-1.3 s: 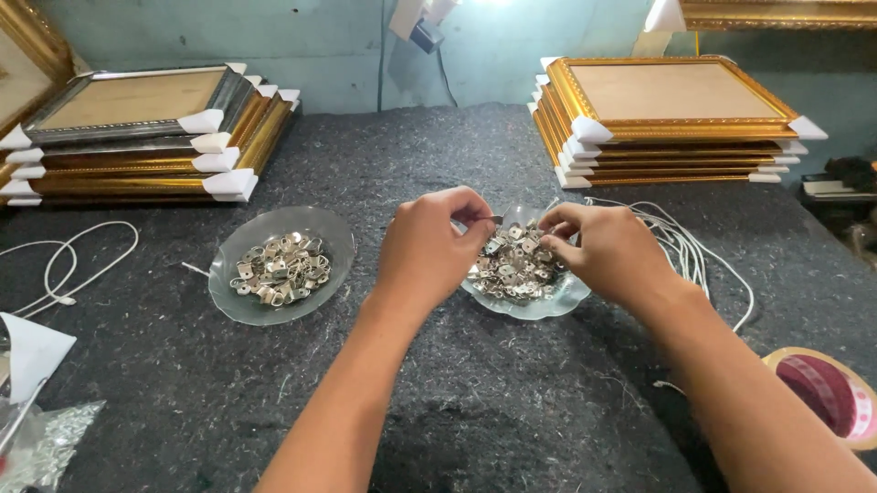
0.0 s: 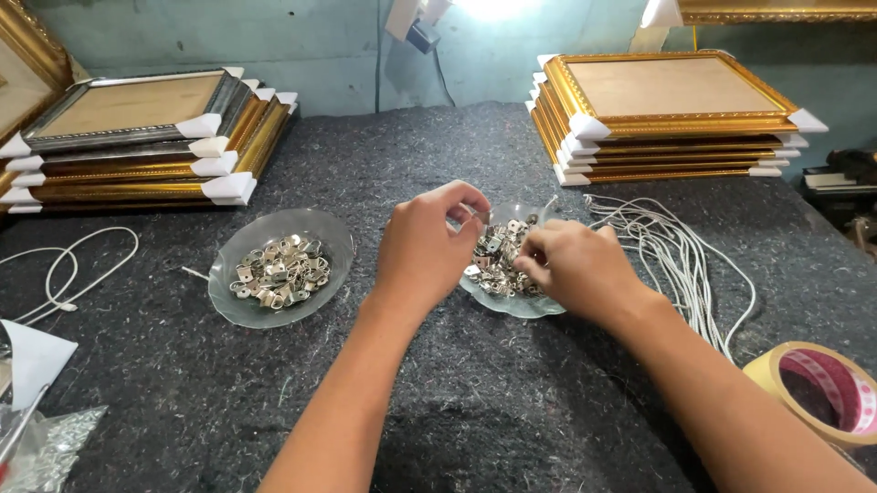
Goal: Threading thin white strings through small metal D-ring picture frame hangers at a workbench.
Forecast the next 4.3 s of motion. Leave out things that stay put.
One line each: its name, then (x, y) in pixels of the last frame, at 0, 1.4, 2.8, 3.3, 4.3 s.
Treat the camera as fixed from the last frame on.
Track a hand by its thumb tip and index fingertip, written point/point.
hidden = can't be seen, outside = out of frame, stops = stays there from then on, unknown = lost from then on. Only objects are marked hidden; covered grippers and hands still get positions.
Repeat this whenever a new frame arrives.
right hand: (522, 263)/(527, 264) (556, 251)/(549, 248) (537, 245)/(545, 244) (536, 264)/(540, 261) (527, 267)/(522, 254)

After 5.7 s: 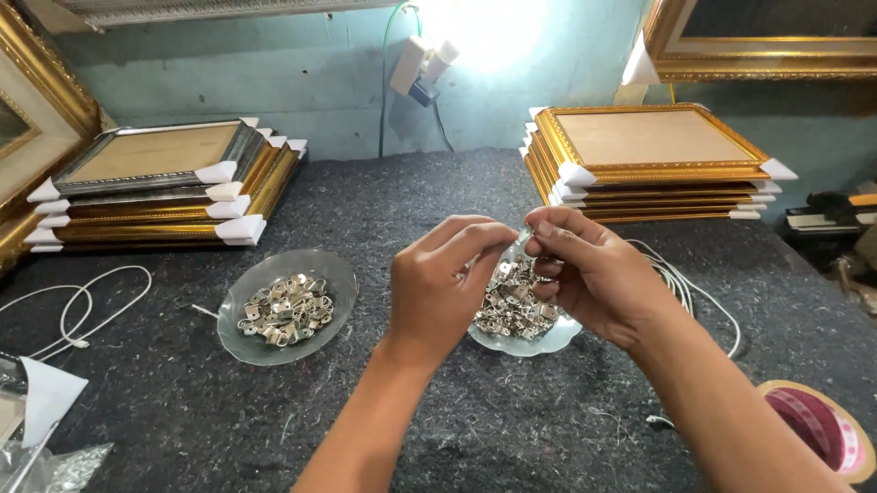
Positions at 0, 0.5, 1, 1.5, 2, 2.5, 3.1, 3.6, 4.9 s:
small metal hanger plate: (521, 238) (521, 225) (526, 213) (539, 215) (538, 223) (528, 220) (534, 226) (520, 225) (507, 235)
left hand: (506, 237)/(519, 235) (514, 226)/(518, 214) (526, 220)/(524, 190) (539, 229)/(530, 213) (532, 230)/(529, 212) (523, 225)/(520, 212) (526, 229)/(529, 223) (506, 225)/(508, 217) (503, 242)/(490, 262)
right hand: (537, 227)/(528, 222) (527, 235)/(532, 210) (531, 237)/(532, 217) (535, 234)/(539, 208) (549, 209)/(540, 212) (542, 212)/(536, 211) (545, 215)/(521, 224) (546, 203)/(523, 225) (516, 242)/(514, 242)

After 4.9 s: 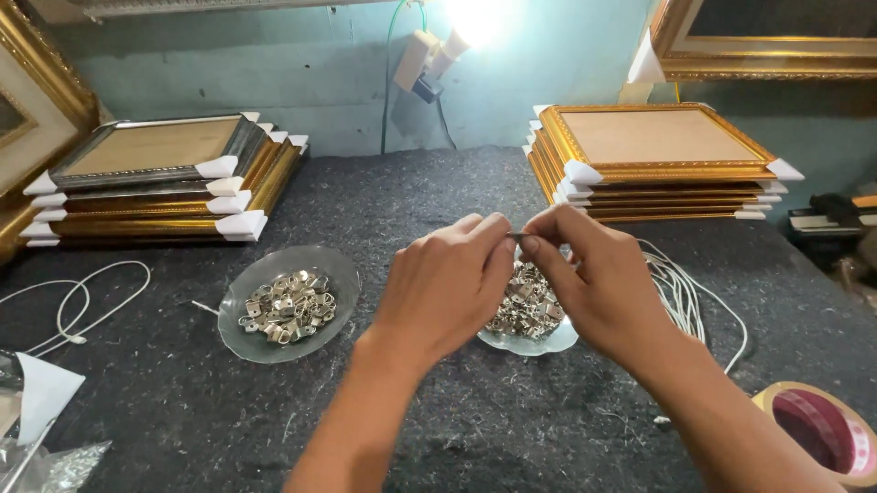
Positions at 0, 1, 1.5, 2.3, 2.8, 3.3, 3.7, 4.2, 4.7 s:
small metal hanger plate: (517, 236) (517, 245) (504, 222) hidden hidden hidden hidden hidden hidden
small metal hanger plate: hidden hidden hidden hidden hidden hidden (520, 268) (500, 261) (497, 259)
left hand: (513, 243)/(498, 263) (509, 250)/(491, 284) (494, 239)/(501, 270) (229, 204)/(241, 247) (411, 230)/(398, 247) (493, 288)/(487, 293) (512, 269)/(518, 260) (485, 261)/(495, 252) (482, 260)/(492, 251)
right hand: (526, 243)/(523, 243) (530, 250)/(533, 264) (562, 203)/(544, 236) (535, 222)/(533, 261) (528, 272)/(525, 273) (543, 294)/(540, 294) (528, 268)/(530, 268) (528, 302)/(522, 296) (533, 299)/(535, 301)

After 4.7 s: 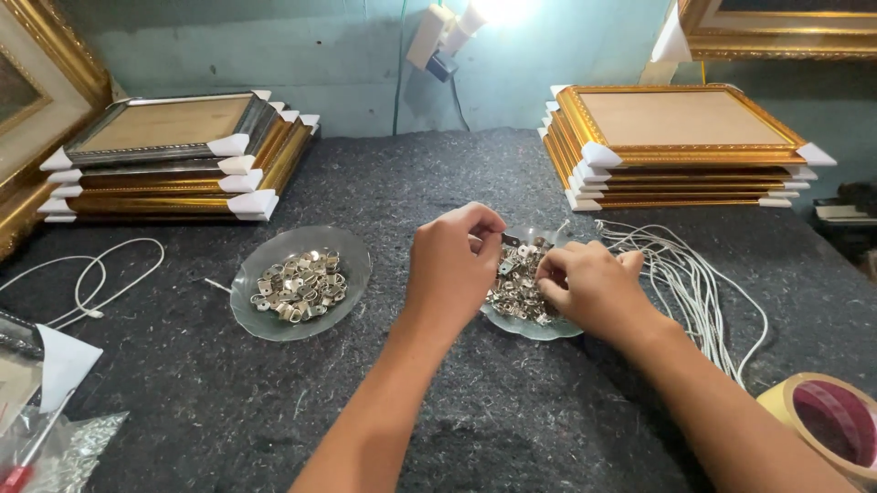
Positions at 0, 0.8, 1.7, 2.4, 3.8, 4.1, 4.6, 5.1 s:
right hand: (544, 283)/(546, 284) (550, 278)/(546, 273) (550, 276)/(558, 276) (554, 283)/(556, 275) (549, 281)/(549, 280) (556, 274)/(550, 270) (557, 285)/(553, 277) (551, 248)/(549, 246)

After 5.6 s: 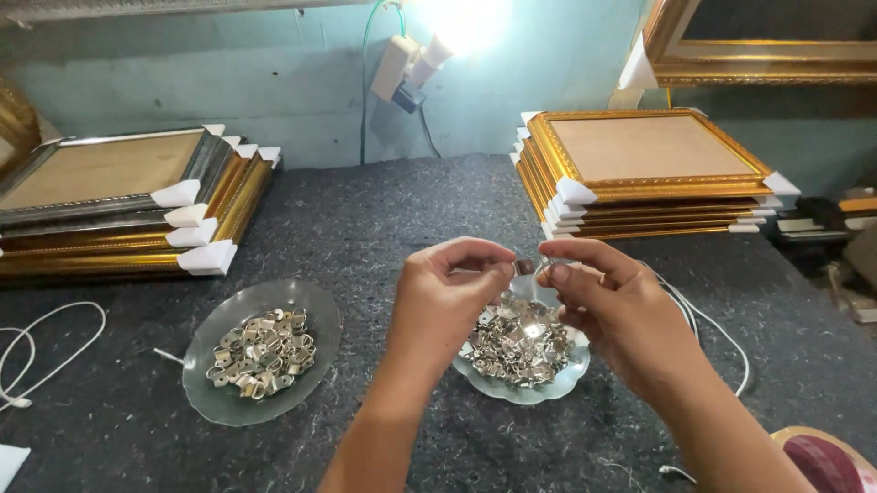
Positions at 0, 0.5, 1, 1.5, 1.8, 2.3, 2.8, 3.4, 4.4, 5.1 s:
small metal hanger plate: (523, 267) (522, 266) (527, 268) (528, 261) (535, 257) (547, 261) (556, 268) (555, 268) (544, 265) (546, 269)
left hand: (510, 274)/(511, 256) (509, 269)/(517, 262) (510, 268)/(519, 259) (528, 273)/(516, 246) (530, 268)/(531, 251) (533, 269)/(541, 264) (550, 278)/(553, 270) (547, 277)/(553, 268) (537, 275)/(542, 265) (539, 285)/(544, 276)
right hand: (545, 275)/(540, 250) (550, 273)/(535, 252) (543, 279)/(521, 252) (544, 283)/(541, 269) (543, 286)/(543, 269) (546, 287)/(543, 260) (572, 265)/(559, 268) (568, 266)/(553, 266) (559, 271)/(554, 262) (557, 270)/(555, 266)

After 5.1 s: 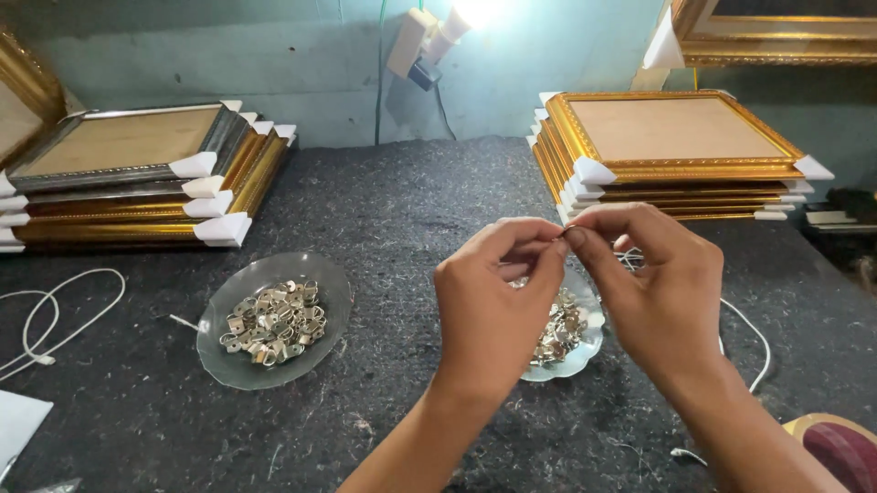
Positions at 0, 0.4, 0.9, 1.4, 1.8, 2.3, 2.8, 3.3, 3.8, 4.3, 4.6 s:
small metal hanger plate: (565, 231) (562, 227) (574, 227) (560, 240) (546, 236) (405, 215) hidden hidden hidden hidden hidden
small metal hanger plate: hidden hidden hidden hidden hidden hidden hidden hidden (554, 307) (534, 271) (495, 245)
left hand: (558, 247)/(563, 237) (558, 235)/(559, 235) (568, 232)/(572, 228) (551, 241)/(552, 237) (535, 229)/(538, 233) (401, 223)/(401, 223) (155, 188)/(176, 195) (408, 198)/(409, 208) (508, 285)/(502, 286) (526, 271)/(537, 249) (491, 242)/(494, 239)
right hand: (576, 234)/(574, 230) (571, 233)/(567, 232) (585, 238)/(575, 235) (571, 248)/(563, 243) (627, 187)/(593, 201) (644, 183)/(609, 200) (639, 203)/(611, 189) (596, 213)/(568, 219) (540, 317)/(537, 308) (531, 276)/(517, 274) (496, 319)/(492, 291)

